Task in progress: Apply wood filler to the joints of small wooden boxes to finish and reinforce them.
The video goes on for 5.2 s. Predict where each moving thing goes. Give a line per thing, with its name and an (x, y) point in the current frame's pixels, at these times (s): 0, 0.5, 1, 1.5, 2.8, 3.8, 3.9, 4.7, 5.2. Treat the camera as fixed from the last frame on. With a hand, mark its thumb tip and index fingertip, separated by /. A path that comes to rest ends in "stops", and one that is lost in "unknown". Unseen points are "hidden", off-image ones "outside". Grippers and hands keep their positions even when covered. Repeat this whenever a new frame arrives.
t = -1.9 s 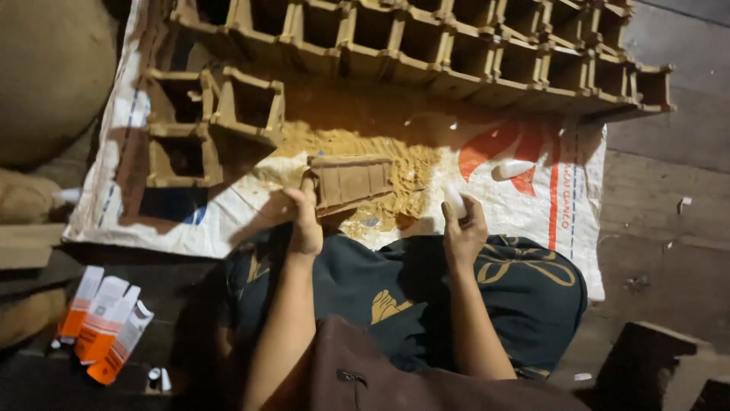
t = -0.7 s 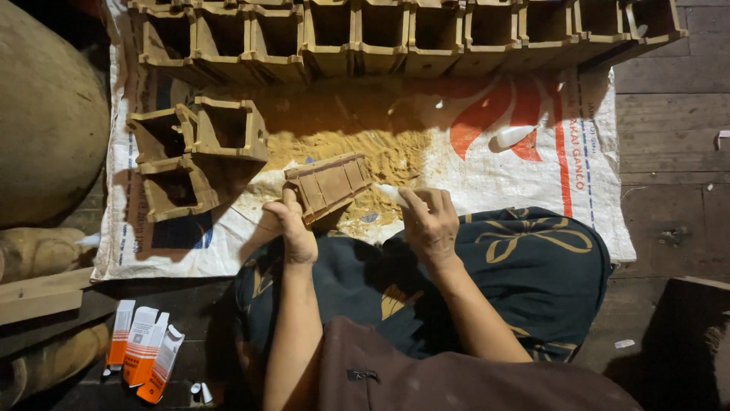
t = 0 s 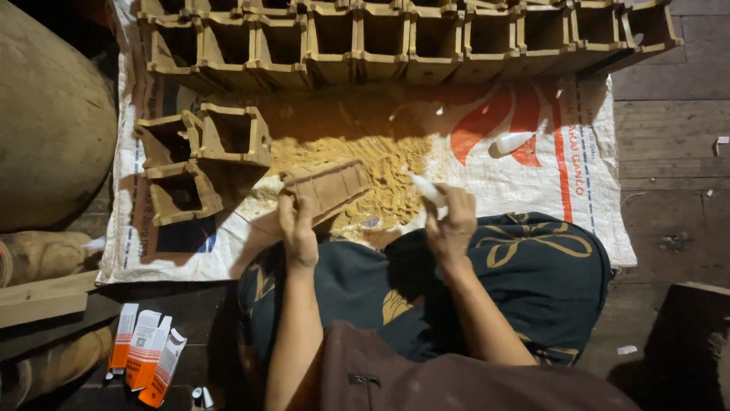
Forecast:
small grooved wooden box: (326, 191) (324, 188) (352, 206) (362, 199) (295, 196) (328, 194) (327, 193) (333, 194) (318, 191)
small white glue bottle: (425, 188) (480, 189) (474, 192) stops
left hand: (303, 203)/(299, 189) (314, 221)/(337, 205) (339, 235)/(360, 235) (341, 230)/(343, 233) (275, 205)/(279, 212) (306, 196)/(306, 218) (307, 195)/(307, 218) (313, 194)/(314, 217) (298, 189)/(303, 209)
right hand: (427, 196)/(434, 189) (475, 191)/(489, 187) (424, 170)/(396, 184) (414, 159)/(409, 199) (383, 198)/(386, 187) (365, 204)/(368, 192) (360, 204)/(366, 193) (352, 214)/(367, 193) (354, 220)/(349, 210)

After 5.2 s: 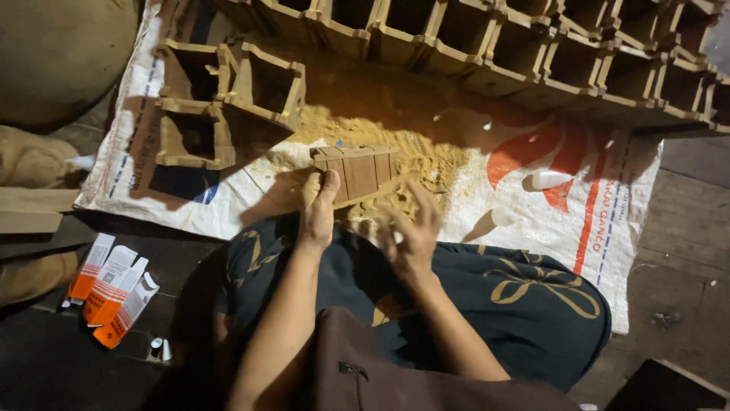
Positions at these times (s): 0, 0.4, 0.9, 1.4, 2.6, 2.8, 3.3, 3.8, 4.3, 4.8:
small grooved wooden box: (356, 175) (355, 173) (355, 178) (359, 182) (371, 182) (366, 180) (368, 182) (372, 179) (381, 181) (378, 184)
left hand: (336, 167)/(334, 189) (329, 163)/(336, 154) (325, 162)/(331, 145) (321, 165)/(327, 148) (327, 175)/(339, 156) (327, 169)/(338, 146) (324, 175)/(334, 151) (322, 175)/(338, 165) (327, 175)/(358, 183) (329, 178)/(351, 171)
right hand: (379, 213)/(378, 202) (407, 205)/(414, 207) (363, 214)/(368, 196) (371, 219)/(385, 194) (370, 204)/(375, 201) (356, 220)/(360, 201) (367, 222)/(367, 215) (413, 200)/(418, 199) (372, 206)/(376, 205) (343, 230)/(343, 211)

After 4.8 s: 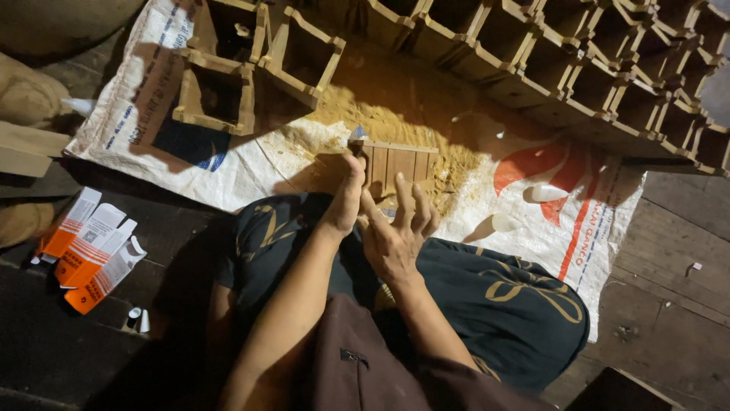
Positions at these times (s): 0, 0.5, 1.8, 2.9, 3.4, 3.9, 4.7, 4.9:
left hand: (352, 156)/(367, 154) (343, 157)/(365, 147) (346, 157)/(377, 172) (341, 149)/(375, 168) (343, 159)/(369, 156) (344, 154)/(368, 152) (335, 159)/(362, 152) (341, 156)/(369, 149)
right hand: (358, 212)/(363, 192) (373, 213)/(378, 190) (359, 221)/(360, 199) (421, 200)/(433, 186) (409, 202)/(437, 183) (427, 213)/(447, 181) (372, 213)/(388, 186) (362, 217)/(362, 199)

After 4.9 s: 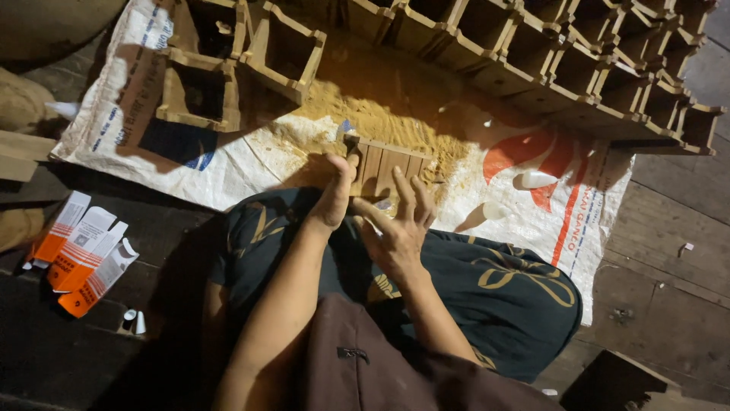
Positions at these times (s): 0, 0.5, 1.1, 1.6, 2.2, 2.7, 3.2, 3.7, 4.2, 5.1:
left hand: (333, 157)/(361, 149) (320, 151)/(346, 142) (319, 156)/(351, 146) (331, 156)/(368, 154) (333, 154)/(369, 150) (333, 149)/(373, 163) (332, 150)/(365, 172) (336, 150)/(368, 170) (337, 154)/(371, 168) (332, 161)/(363, 152)
right hand: (356, 217)/(355, 199) (425, 200)/(430, 192) (432, 197)/(437, 192) (411, 206)/(423, 197) (425, 199)/(433, 188) (423, 204)/(436, 184) (421, 208)/(424, 206) (405, 200)/(413, 195) (409, 201)/(433, 186) (418, 209)/(422, 211)

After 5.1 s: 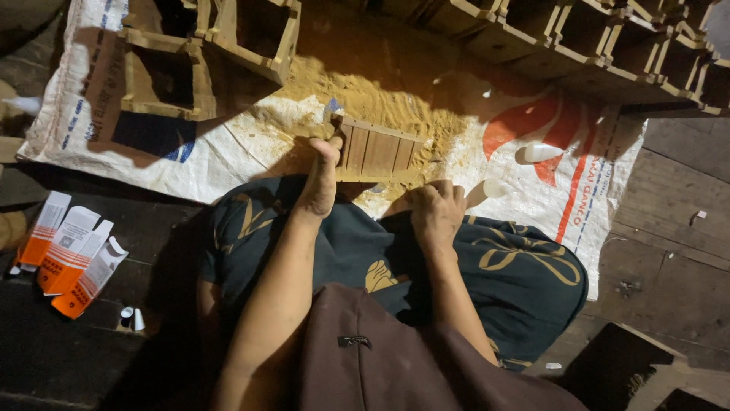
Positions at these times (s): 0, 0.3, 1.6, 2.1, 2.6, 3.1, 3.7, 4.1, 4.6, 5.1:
left hand: (317, 149)/(351, 137) (327, 145)/(354, 151) (328, 152)/(357, 138) (330, 148)/(365, 147) (329, 145)/(348, 134) (337, 139)/(370, 122) (326, 149)/(351, 129) (324, 151)/(355, 134) (321, 144)/(347, 129) (327, 139)/(352, 124)
right hand: (413, 194)/(417, 195) (417, 181)/(416, 181) (379, 185)/(428, 158) (381, 181)/(423, 158) (415, 191)/(429, 194) (375, 177)/(379, 173) (359, 196)/(370, 170) (350, 204)/(355, 180) (426, 181)/(425, 180) (416, 176)/(419, 180)

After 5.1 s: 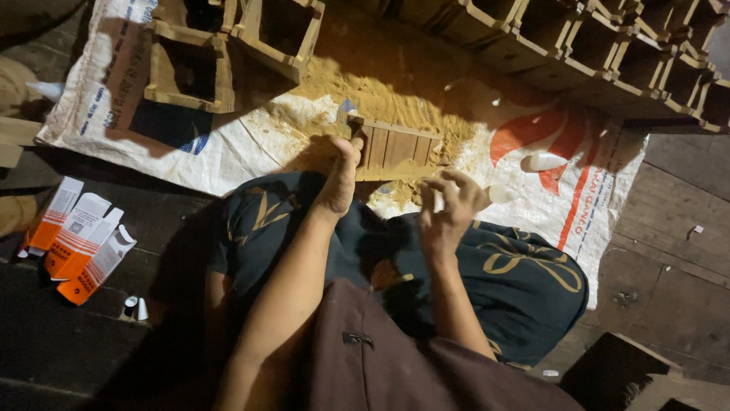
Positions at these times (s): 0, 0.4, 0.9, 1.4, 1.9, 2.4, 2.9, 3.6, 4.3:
small grooved wooden box: (396, 150) (392, 156) (394, 162) (394, 160) (399, 154) (395, 173) (380, 174) (380, 185) (385, 185)
small white glue bottle: (498, 194) (498, 194) (498, 194) (498, 194) (498, 194) (507, 201) (488, 231) (380, 288) (422, 248)
left hand: (338, 141)/(363, 127) (348, 139)/(366, 138) (373, 135)/(396, 137) (348, 141)/(378, 143) (359, 138)/(383, 132) (332, 168)/(356, 151) (300, 176)/(338, 143) (314, 195)/(343, 169) (312, 184)/(343, 166)
right hand: (425, 181)/(427, 186) (375, 178)/(397, 164) (383, 184)/(406, 154) (397, 155)/(419, 148) (501, 188)/(528, 192) (487, 182)/(521, 188) (474, 217)/(474, 216) (359, 287)/(369, 271) (418, 248)/(428, 237)

